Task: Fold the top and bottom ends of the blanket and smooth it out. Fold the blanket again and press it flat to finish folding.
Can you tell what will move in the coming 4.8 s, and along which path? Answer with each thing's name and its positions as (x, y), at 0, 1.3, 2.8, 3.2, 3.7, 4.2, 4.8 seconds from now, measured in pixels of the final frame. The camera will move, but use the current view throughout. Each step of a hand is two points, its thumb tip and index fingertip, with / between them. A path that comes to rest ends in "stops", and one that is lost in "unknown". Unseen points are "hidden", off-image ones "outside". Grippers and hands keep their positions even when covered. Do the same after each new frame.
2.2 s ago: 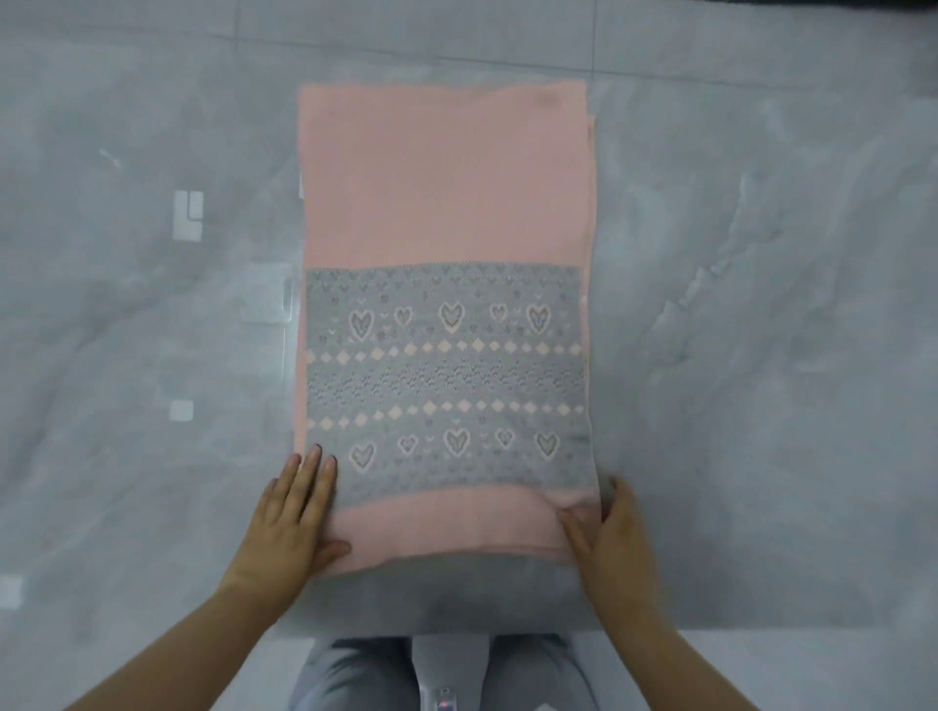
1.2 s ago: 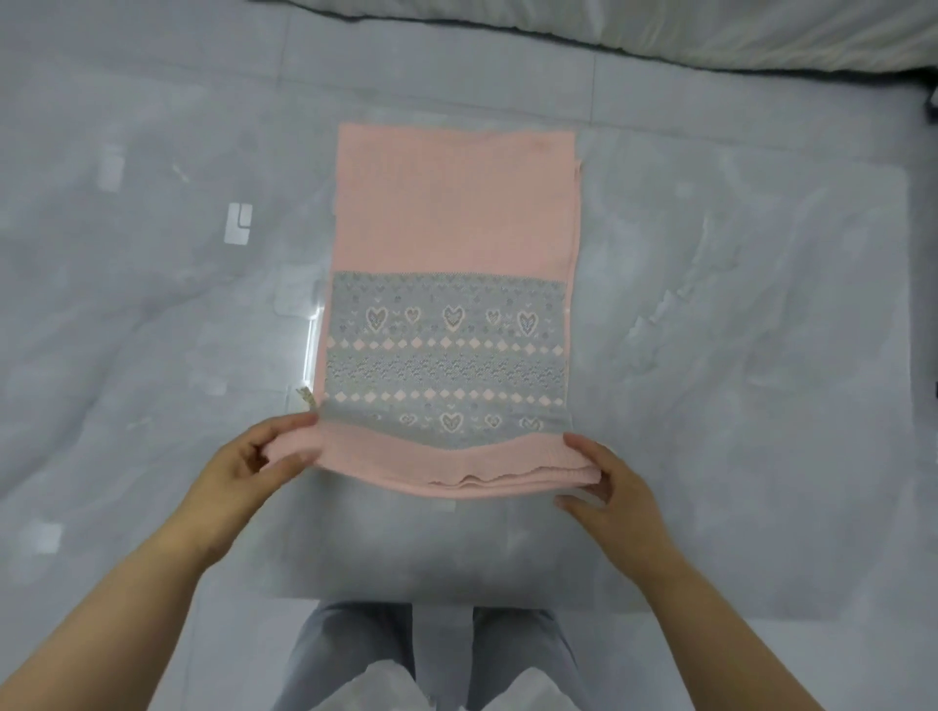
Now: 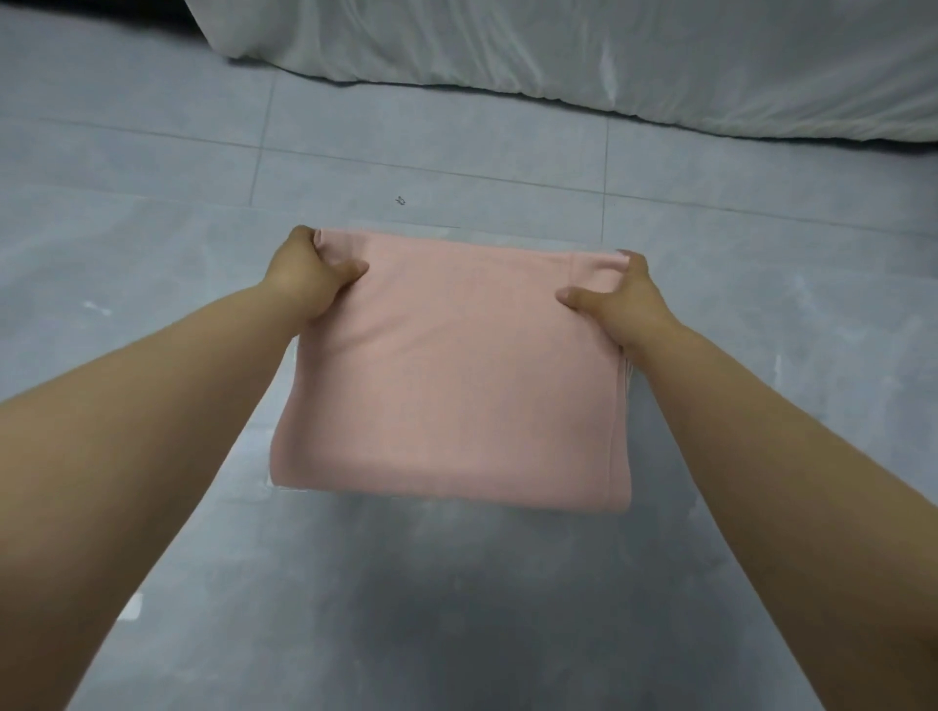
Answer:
pink blanket with grey heart pattern: (454, 374) (468, 560) (478, 541) stops
left hand: (364, 259)/(328, 247) outside/(323, 664) (278, 667)/(281, 674) (322, 635)/(311, 626) (449, 541)/(431, 456) (435, 607)/(414, 517) (359, 665)/(406, 630)
right hand: (558, 286)/(601, 258) outside/(598, 640) (667, 646)/(670, 659) (623, 646)/(637, 660) (476, 531)/(499, 456) (511, 619)/(536, 538) (610, 668)/(569, 628)

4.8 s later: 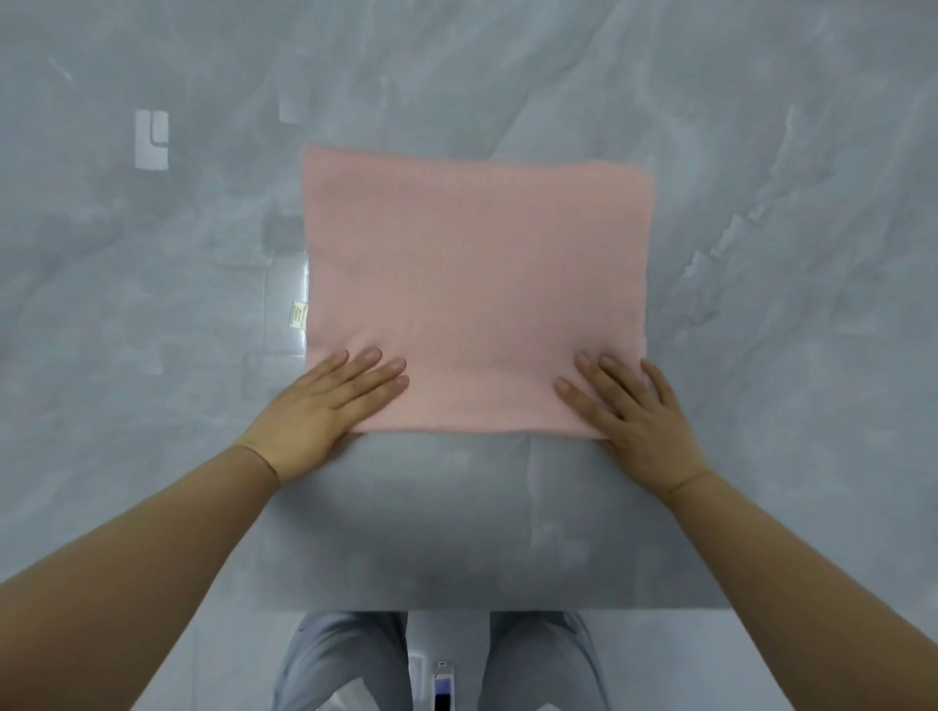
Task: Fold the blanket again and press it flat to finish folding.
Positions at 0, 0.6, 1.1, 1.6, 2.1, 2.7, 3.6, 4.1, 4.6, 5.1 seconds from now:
pink blanket with grey heart pattern: (476, 296) (478, 218) (479, 214) (477, 224) (472, 98) (469, 210) (469, 221) (465, 198) (472, 67) (472, 61)
left hand: (371, 404)/(410, 363) (318, 172)/(288, 102) (439, 196)/(444, 142) (405, 208)/(371, 136) (317, 126)/(302, 62) (407, 250)/(424, 192) (359, 206)/(270, 158) (328, 147)/(315, 156) (331, 25)/outside (423, 102)/(392, 15)
right hand: (601, 404)/(564, 370) (642, 211)/(648, 179) (547, 178)/(552, 131) (557, 218)/(604, 146) (638, 146)/(626, 55) (487, 262)/(484, 200) (578, 202)/(644, 175) (605, 199)/(622, 201) (610, 62)/(681, 43) (506, 119)/(536, 38)

